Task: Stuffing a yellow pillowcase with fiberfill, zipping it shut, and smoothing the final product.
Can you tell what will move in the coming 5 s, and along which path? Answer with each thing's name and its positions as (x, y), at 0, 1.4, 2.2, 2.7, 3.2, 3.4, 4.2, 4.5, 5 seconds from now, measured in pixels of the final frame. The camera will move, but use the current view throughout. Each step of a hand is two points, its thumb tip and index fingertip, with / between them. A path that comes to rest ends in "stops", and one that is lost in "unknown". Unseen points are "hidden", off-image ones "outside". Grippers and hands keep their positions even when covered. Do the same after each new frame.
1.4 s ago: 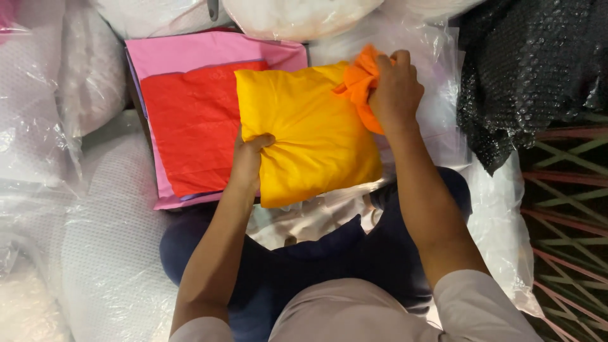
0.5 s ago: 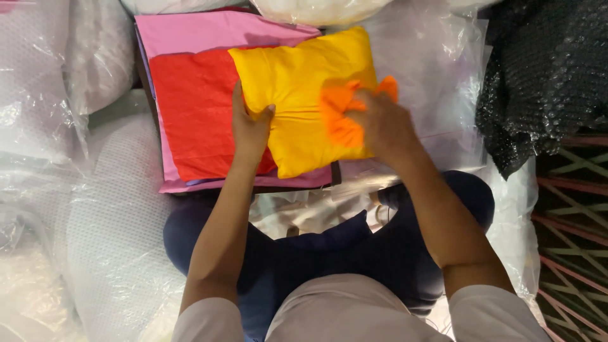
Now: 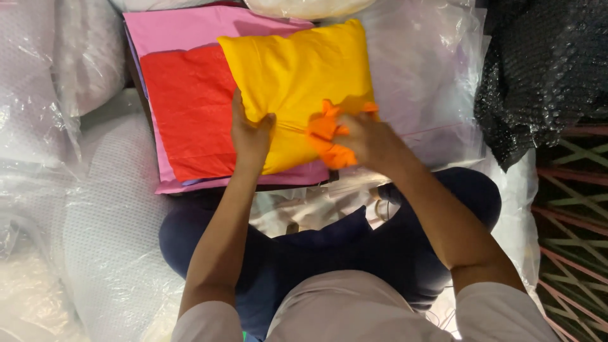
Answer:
yellow pillow: (299, 97) (320, 120) (306, 108) (285, 91) (290, 100) (291, 103) (322, 74) (301, 61) (308, 116)
orange cloth: (333, 133) (336, 95) (389, 59) (360, 80) (391, 86) (361, 98) (379, 106) (370, 137) (359, 111)
left hand: (275, 114)/(239, 87) (281, 132)/(265, 96) (263, 115)/(255, 89) (233, 99)/(219, 83) (243, 104)/(221, 90) (261, 109)/(227, 88) (278, 112)/(229, 78) (288, 103)/(210, 42) (287, 104)/(280, 73)
right hand: (357, 144)/(335, 143) (370, 104)/(351, 84) (405, 68)/(405, 43) (378, 101)/(363, 73) (401, 100)/(406, 68) (363, 99)/(370, 81) (370, 106)/(392, 93) (370, 119)/(384, 122) (354, 118)/(362, 115)

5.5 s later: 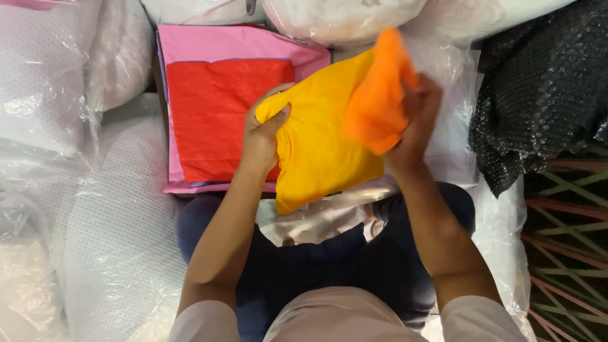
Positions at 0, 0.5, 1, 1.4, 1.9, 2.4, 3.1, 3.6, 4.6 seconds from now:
yellow pillow: (328, 129) (302, 121) (297, 115) (289, 110) (294, 116) (308, 124) (355, 112) (355, 115) (299, 98)
orange cloth: (382, 95) (337, 124) (339, 115) (347, 127) (352, 137) (373, 137) (446, 79) (363, 137) (367, 115)
left hand: (286, 103)/(288, 85) (255, 91)/(260, 88) (270, 106)/(249, 108) (271, 120)/(242, 105) (266, 120)/(259, 113) (273, 127)/(279, 125) (317, 149)/(305, 102) (306, 132)/(301, 116) (236, 100)/(257, 88)
right hand: (373, 106)/(387, 77) (337, 137)/(351, 110) (359, 137)/(352, 109) (367, 149)/(355, 133) (357, 146)/(371, 139) (385, 146)/(402, 133) (444, 98)/(466, 91) (340, 149)/(323, 148) (365, 129)/(368, 118)

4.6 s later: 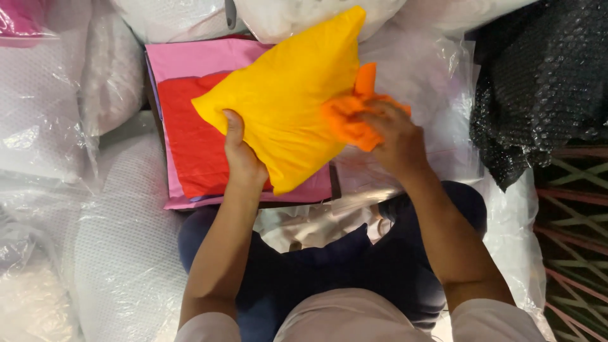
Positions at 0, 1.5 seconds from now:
yellow pillow: (290, 103) (310, 97)
orange cloth: (359, 114) (347, 137)
left hand: (227, 111)/(248, 96) (310, 148)/(296, 113)
right hand: (359, 128)/(360, 118) (332, 155)/(321, 153)

